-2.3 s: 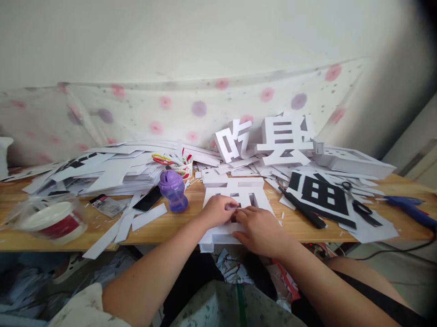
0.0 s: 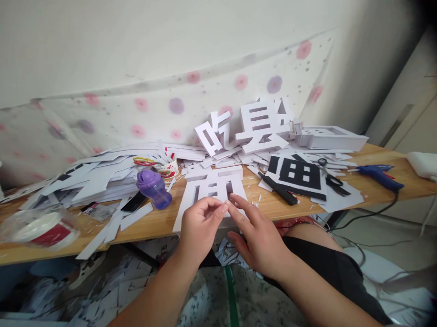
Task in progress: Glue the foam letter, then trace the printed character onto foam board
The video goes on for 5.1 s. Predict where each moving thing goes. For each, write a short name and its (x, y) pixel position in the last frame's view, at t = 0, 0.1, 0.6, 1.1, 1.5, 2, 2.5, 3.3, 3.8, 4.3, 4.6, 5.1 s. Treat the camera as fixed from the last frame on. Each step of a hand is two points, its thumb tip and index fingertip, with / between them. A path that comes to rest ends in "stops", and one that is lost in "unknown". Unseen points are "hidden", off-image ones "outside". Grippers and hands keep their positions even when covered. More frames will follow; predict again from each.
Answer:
left hand: (226, 205)/(225, 209) (224, 205)/(224, 210) (223, 207)/(224, 212) (225, 206)/(224, 212) (226, 207)/(224, 213) (227, 206)/(227, 209) (224, 209)/(222, 215) (224, 207)/(221, 216) (224, 213)/(220, 220) (223, 215)/(219, 222) stops
right hand: (234, 233)/(225, 202) (236, 230)/(224, 203) (237, 232)/(223, 205) (231, 244)/(226, 206) (252, 238)/(232, 204) (234, 243)/(229, 205) (232, 243)/(225, 209) (229, 246)/(224, 210) (241, 246)/(224, 210) (239, 243)/(224, 210) (238, 242)/(224, 210) (232, 250)/(224, 207)

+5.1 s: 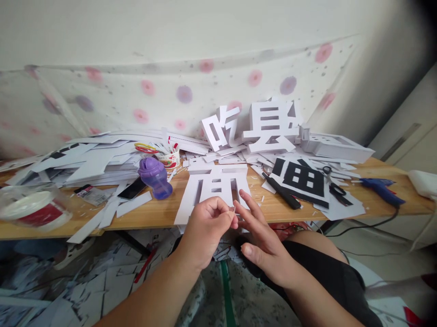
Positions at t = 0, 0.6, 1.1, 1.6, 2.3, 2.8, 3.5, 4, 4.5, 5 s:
left hand: (232, 215)/(229, 223) (229, 206)/(225, 213) (231, 206)/(236, 208) (226, 210)/(231, 216) (237, 203)/(244, 205) (237, 208)/(242, 214) (236, 212)/(242, 218) (234, 213)/(240, 218) (282, 229)/(291, 234) (275, 226)/(293, 226)
right hand: (243, 250)/(236, 205) (268, 243)/(240, 203) (247, 260)/(237, 206) (234, 259)/(234, 207) (278, 263)/(259, 198) (281, 285)/(262, 204) (321, 232)/(259, 194) (330, 214)/(269, 190) (296, 219)/(263, 195) (288, 221)/(263, 196)

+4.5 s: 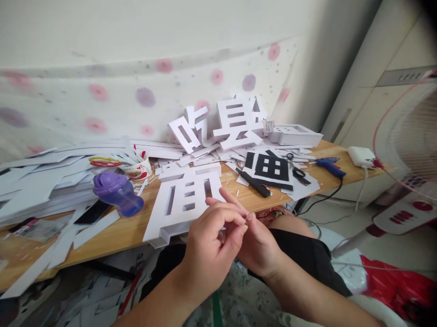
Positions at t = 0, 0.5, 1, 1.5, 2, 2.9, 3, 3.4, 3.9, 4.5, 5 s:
left hand: (240, 224)/(246, 227) (234, 222)/(247, 219) (228, 219)/(233, 227) (213, 211)/(215, 219) (183, 231)/(188, 231) (192, 224)/(198, 227) (198, 226)/(204, 229) (204, 223)/(204, 232) (208, 210)/(210, 213) (193, 208)/(226, 205) (193, 212)/(230, 204)
right hand: (251, 211)/(225, 193) (245, 214)/(225, 194) (236, 219)/(220, 199) (237, 217)/(212, 195) (194, 217)/(166, 207) (201, 225)/(164, 226) (205, 225)/(170, 223) (206, 246)/(173, 229) (214, 224)/(208, 208) (229, 206)/(224, 205) (236, 203)/(230, 203)

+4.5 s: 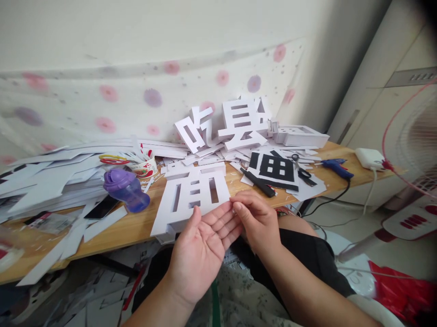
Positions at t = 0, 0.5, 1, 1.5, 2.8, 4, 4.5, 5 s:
left hand: (200, 205)/(233, 202) (200, 208)/(236, 202) (206, 215)/(242, 209) (224, 237)/(237, 214) (182, 214)/(222, 198) (180, 213)/(222, 194) (172, 211)/(221, 194) (160, 210)/(219, 192)
right hand: (235, 204)/(231, 203) (242, 200)/(236, 200) (243, 201)/(239, 210) (238, 202)/(237, 213) (244, 198)/(244, 205) (249, 200)/(248, 205) (245, 208)/(239, 208) (243, 219)/(239, 221)

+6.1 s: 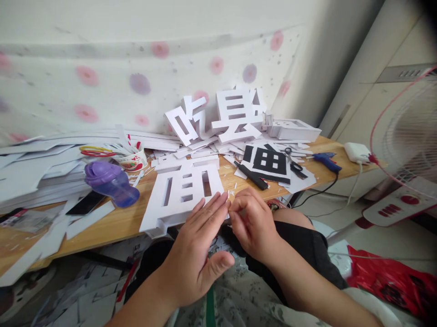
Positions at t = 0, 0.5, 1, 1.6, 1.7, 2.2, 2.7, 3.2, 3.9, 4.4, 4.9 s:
left hand: (232, 254)/(232, 203) (215, 242)/(227, 204) (207, 216)/(210, 215) (212, 229)/(215, 230) (208, 236)/(213, 240) (190, 252)/(198, 251) (180, 258)/(187, 254) (187, 302)/(212, 253) (215, 246)/(220, 242) (223, 245)/(226, 246) (211, 247)/(215, 249)
right hand: (234, 212)/(232, 217) (234, 205)/(230, 205) (231, 212)/(231, 213) (219, 232)/(212, 233) (217, 241)/(209, 244) (214, 264)/(215, 269) (202, 269)/(205, 276) (196, 288)/(190, 295) (216, 247)/(229, 243) (223, 247)/(233, 240) (218, 243)/(234, 234)

